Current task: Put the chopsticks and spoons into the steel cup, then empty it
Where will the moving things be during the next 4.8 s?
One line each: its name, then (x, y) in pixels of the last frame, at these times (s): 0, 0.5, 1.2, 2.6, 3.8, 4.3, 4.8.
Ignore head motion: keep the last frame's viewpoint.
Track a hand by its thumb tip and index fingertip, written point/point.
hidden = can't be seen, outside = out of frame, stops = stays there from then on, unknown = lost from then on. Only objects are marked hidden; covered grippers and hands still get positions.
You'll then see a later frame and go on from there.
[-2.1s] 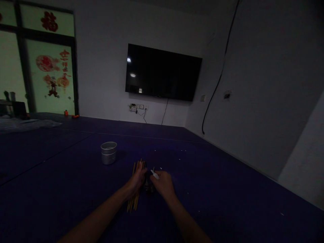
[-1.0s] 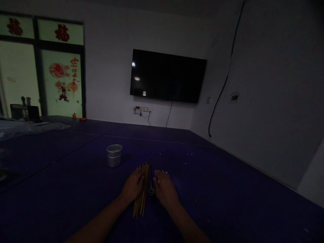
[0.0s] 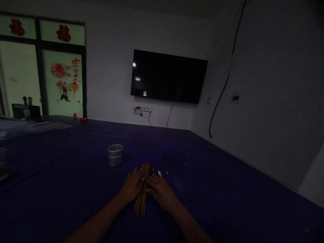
right hand: (147, 190)/(143, 181) (143, 191)/(139, 183) (144, 194)/(139, 185) (143, 193)/(137, 196) (147, 191)/(139, 186) (147, 194)/(142, 184) (146, 194)/(142, 184)

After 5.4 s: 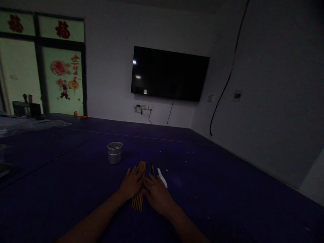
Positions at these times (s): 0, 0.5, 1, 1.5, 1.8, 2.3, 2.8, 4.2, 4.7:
smaller steel spoon: (152, 170) (152, 170) (152, 177) (151, 177) (153, 176) (153, 174) (153, 173) hidden (150, 176)
left hand: (142, 179)/(144, 172) (151, 190)/(158, 182) (149, 192)/(152, 193) (145, 187)/(150, 189) (148, 186)/(152, 189) (151, 186)/(153, 189) (152, 192)/(157, 193) unknown
right hand: (144, 191)/(140, 181) (163, 182)/(156, 179) (158, 185)/(153, 186) (157, 183)/(152, 181) (157, 184)/(152, 179) (158, 185)/(151, 180) (159, 189)/(151, 178) (158, 185)/(153, 179) (157, 185)/(152, 179)

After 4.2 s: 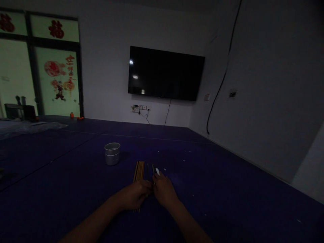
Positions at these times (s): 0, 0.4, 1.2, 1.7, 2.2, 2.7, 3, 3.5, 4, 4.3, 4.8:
smaller steel spoon: hidden (148, 176) (147, 184) stops
larger steel spoon: (153, 172) (153, 173) (153, 172) (153, 172) (153, 172) (153, 172) (153, 172) (153, 172) (153, 172) (153, 172) (155, 184)
right hand: (156, 184)/(151, 179) (155, 185)/(151, 179) (155, 185)/(150, 179) (155, 184)/(151, 180) (155, 185)/(151, 180) (155, 185)/(150, 179) (154, 184)/(150, 178) (150, 186)/(151, 185) (153, 190)/(152, 190) (156, 186)/(151, 187) (157, 189)/(151, 187)

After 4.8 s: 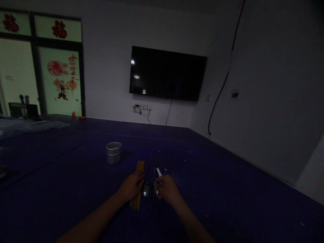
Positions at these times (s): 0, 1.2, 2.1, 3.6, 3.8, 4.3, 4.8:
left hand: (143, 182)/(148, 176) (143, 182)/(147, 176) (147, 182)/(148, 175) (148, 187)/(148, 177) stops

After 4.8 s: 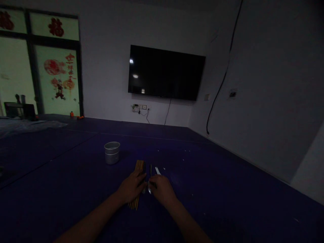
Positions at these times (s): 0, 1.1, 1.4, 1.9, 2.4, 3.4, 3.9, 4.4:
white ceramic spoon: (157, 171) (158, 183) (158, 183) (158, 176) stops
left hand: (146, 184)/(148, 175) (147, 184)/(147, 175) (147, 184)/(147, 175) (140, 174)/(143, 170) (138, 176)/(140, 170) (137, 177)/(140, 170) (120, 159)/(122, 149) (117, 158)/(120, 156)
right hand: (151, 185)/(149, 188) (160, 182)/(159, 182) (160, 180)/(158, 179) (155, 178)/(152, 179) (138, 197)/(136, 189) (134, 206)/(132, 198) (140, 192)/(136, 187) (150, 177)/(147, 168)

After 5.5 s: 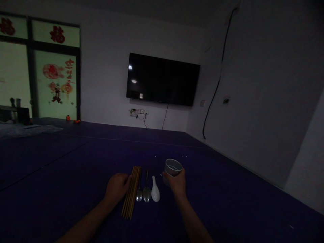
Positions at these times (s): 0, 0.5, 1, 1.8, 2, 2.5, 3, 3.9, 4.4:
left hand: (131, 175)/(127, 185) (130, 174)/(127, 183) (130, 177)/(127, 184) (132, 181)/(128, 187) (132, 182)/(128, 187) stops
right hand: (165, 171)/(178, 165) (161, 172)/(176, 164) (161, 170)/(164, 163) (143, 192)/(140, 191) stops

